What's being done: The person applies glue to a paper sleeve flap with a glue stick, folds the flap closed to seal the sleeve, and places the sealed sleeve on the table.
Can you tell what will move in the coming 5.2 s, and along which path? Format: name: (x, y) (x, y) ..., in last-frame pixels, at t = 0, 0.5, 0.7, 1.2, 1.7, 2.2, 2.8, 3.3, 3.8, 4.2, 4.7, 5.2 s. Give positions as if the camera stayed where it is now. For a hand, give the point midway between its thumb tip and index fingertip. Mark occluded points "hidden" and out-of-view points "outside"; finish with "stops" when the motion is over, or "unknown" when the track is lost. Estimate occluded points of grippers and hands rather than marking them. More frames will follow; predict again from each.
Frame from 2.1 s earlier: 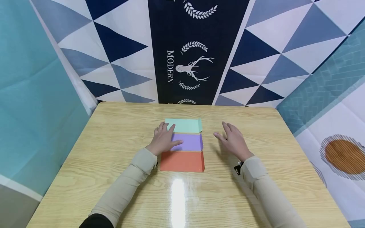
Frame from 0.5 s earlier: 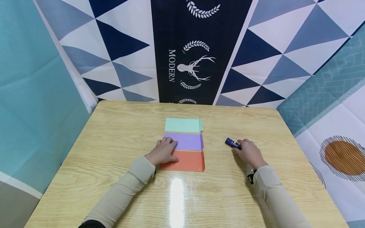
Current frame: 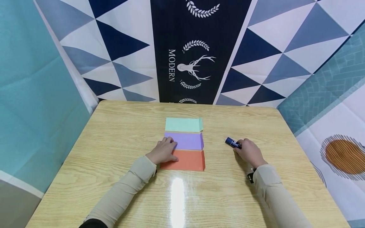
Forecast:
blue and white glue stick: (236, 145) (235, 146) (235, 145) (233, 144) (229, 141) (225, 139) (219, 139) (215, 139) (211, 139) (208, 140) (204, 140) (202, 141)
dark blue glue stick cap: (229, 141) (229, 142) (228, 142) (226, 140) (222, 137) (218, 135) (212, 134) (208, 135) (203, 135) (201, 135) (196, 136) (193, 138)
left hand: (184, 152) (185, 152) (185, 152) (185, 152) (185, 152) (185, 152) (186, 149) (186, 146) (188, 142) (191, 139) (195, 136) (197, 135)
right hand: (242, 147) (241, 148) (241, 148) (238, 146) (233, 143) (230, 141) (224, 140) (220, 140) (216, 141) (212, 141) (208, 142) (206, 142)

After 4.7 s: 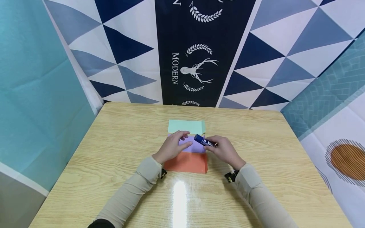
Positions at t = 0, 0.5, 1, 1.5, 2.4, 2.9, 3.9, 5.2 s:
left hand: (197, 138) (199, 137) (200, 139) (203, 141) stops

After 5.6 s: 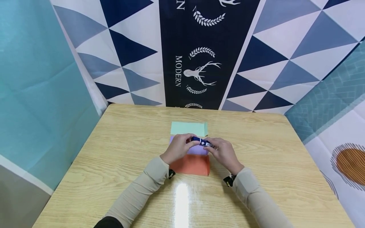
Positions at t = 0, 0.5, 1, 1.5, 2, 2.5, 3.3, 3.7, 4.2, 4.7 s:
blue and white glue stick: (205, 143) (208, 142) (211, 139) (212, 139) (212, 139) (213, 139) (215, 138) (216, 138) (218, 137) (220, 138)
dark blue glue stick cap: (195, 140) (193, 139) (192, 136) (191, 137) (191, 138) (192, 139) (196, 139) (198, 140) (205, 142) (208, 142)
left hand: (205, 142) (203, 141) (202, 137) (200, 138) (199, 137) (200, 138) (203, 139) (205, 139) (213, 142) (215, 142)
right hand: (210, 143) (213, 142) (216, 140) (217, 141) (217, 141) (218, 141) (219, 139) (220, 139) (222, 138) (223, 139)

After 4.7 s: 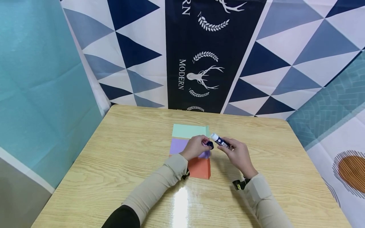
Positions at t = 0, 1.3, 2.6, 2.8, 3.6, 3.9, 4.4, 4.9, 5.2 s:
blue and white glue stick: (221, 142) (221, 144) (220, 145) (220, 144) (215, 147) (213, 148) (209, 149) (207, 150) (207, 150)
dark blue glue stick cap: (210, 145) (215, 151) (214, 152) (214, 152) (214, 152) hidden hidden hidden hidden
left hand: (217, 145) (222, 150) (213, 144) (210, 143) (203, 146) (207, 146) (210, 147) stops
right hand: (225, 143) (226, 145) (224, 146) (224, 146) (219, 149) (217, 149) (214, 151) stops

